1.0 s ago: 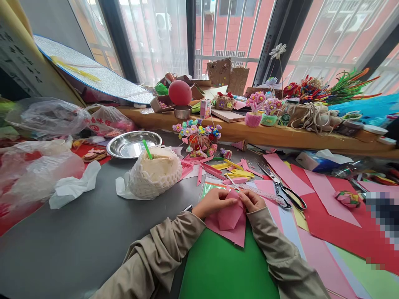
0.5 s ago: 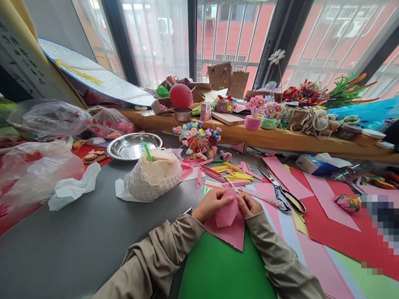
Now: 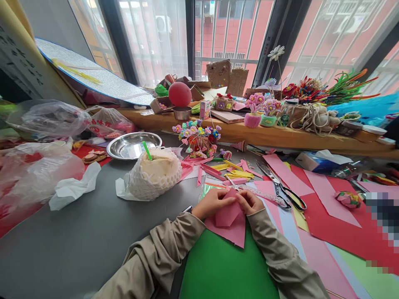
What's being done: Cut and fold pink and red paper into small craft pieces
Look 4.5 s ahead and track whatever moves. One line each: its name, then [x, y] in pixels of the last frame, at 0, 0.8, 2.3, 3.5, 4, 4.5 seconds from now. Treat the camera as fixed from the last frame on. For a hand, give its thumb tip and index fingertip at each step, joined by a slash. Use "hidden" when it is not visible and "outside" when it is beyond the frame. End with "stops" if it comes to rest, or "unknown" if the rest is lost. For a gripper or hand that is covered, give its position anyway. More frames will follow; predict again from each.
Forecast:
small pink paper piece: [228, 210] [234, 195] [233, 181] [231, 183] [235, 186] [234, 188]
left hand: [235, 198]/[227, 204] [232, 188]/[231, 189] [231, 190]/[226, 182] [230, 190]/[224, 179] [234, 197]/[229, 182] [237, 200]/[232, 185]
right hand: [237, 195]/[238, 201] [242, 191]/[244, 195] [234, 198]/[232, 197] [237, 196]/[236, 191] [238, 195]/[237, 198] [237, 195]/[237, 197]

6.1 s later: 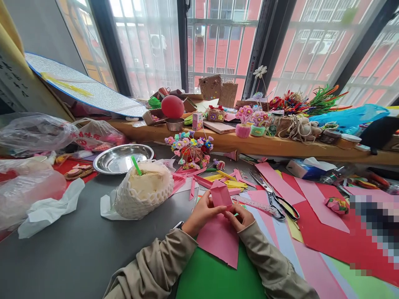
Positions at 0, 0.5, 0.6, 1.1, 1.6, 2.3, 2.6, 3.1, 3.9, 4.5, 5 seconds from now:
small pink paper piece: [221, 198] [221, 199] [220, 200] [222, 201] [221, 199] [218, 198] [216, 196] [221, 200] [228, 207] stops
left hand: [228, 207]/[222, 194] [228, 208]/[221, 196] [228, 208]/[221, 195] [228, 209]/[222, 197] [227, 207]/[222, 196] [225, 202]/[216, 195] [224, 201]/[216, 196] [214, 189]/[217, 189] [221, 200]/[225, 195] [223, 199]/[227, 202] [226, 205]/[227, 203]
right hand: [226, 211]/[227, 218] [227, 211]/[229, 217] [227, 211]/[230, 215] [230, 207]/[230, 215] [226, 211]/[227, 218] [224, 214]/[226, 216] [224, 214]/[226, 215] [232, 207]/[233, 212] [238, 205]/[235, 199] [239, 207]/[234, 203] [233, 205]/[232, 204]

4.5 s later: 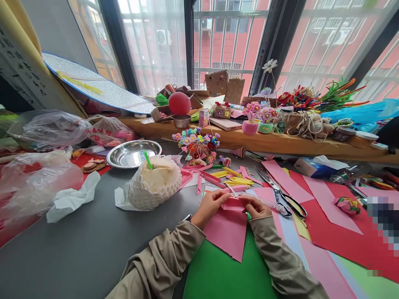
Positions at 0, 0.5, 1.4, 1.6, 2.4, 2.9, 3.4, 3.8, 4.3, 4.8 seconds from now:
small pink paper piece: [234, 203] [233, 204] [233, 207] [233, 207] [233, 206] [232, 209] [230, 206] [232, 204] [233, 210] [236, 210]
left hand: [230, 194]/[233, 196] [233, 200]/[233, 197] [233, 199]/[234, 201] [232, 199]/[233, 200] [231, 198]/[232, 201] [231, 199]/[231, 204] [228, 195]/[228, 201] [228, 193]/[229, 199] [233, 202]/[232, 206] [235, 204]/[233, 208]
right hand: [245, 202]/[240, 198] [240, 199]/[238, 199] [238, 201]/[237, 201] [238, 201]/[237, 201] [237, 201]/[237, 203] [234, 202]/[234, 205] [238, 199]/[239, 204] [240, 198]/[242, 204] [239, 199]/[238, 203] [242, 197]/[240, 200]

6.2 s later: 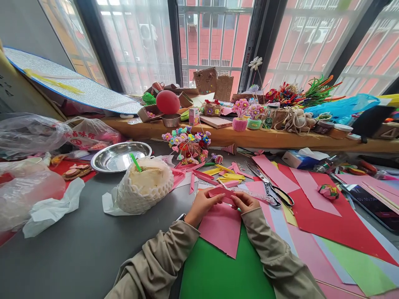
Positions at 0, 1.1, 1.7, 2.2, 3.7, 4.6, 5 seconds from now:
small pink paper piece: [223, 194] [227, 197] [227, 199] [227, 200] [227, 203] stops
left hand: [224, 194]/[224, 195] [224, 192]/[224, 191] [225, 195]/[226, 194] [226, 197]/[226, 196] [225, 196]/[227, 200] stops
right hand: [232, 196]/[232, 195] [235, 200]/[230, 194] [234, 195]/[230, 195] [231, 197]/[230, 196] [230, 198]/[230, 201] stops

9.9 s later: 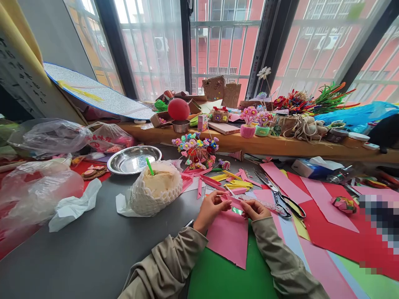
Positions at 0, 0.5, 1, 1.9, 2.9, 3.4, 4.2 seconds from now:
small pink paper piece: [235, 204] [234, 210] [235, 220] [236, 207] [237, 208] [232, 205] [234, 205]
left hand: [232, 202]/[229, 196] [234, 204]/[233, 207] [237, 209]/[232, 217] [235, 206]/[235, 204] [234, 204]/[236, 205] [233, 206]/[233, 201] [232, 207]/[234, 203]
right hand: [242, 203]/[243, 204] [235, 208]/[237, 216] [238, 206]/[239, 213] [239, 206]/[239, 201] [240, 204]/[241, 206] [238, 205]/[238, 203] [241, 206]/[238, 203]

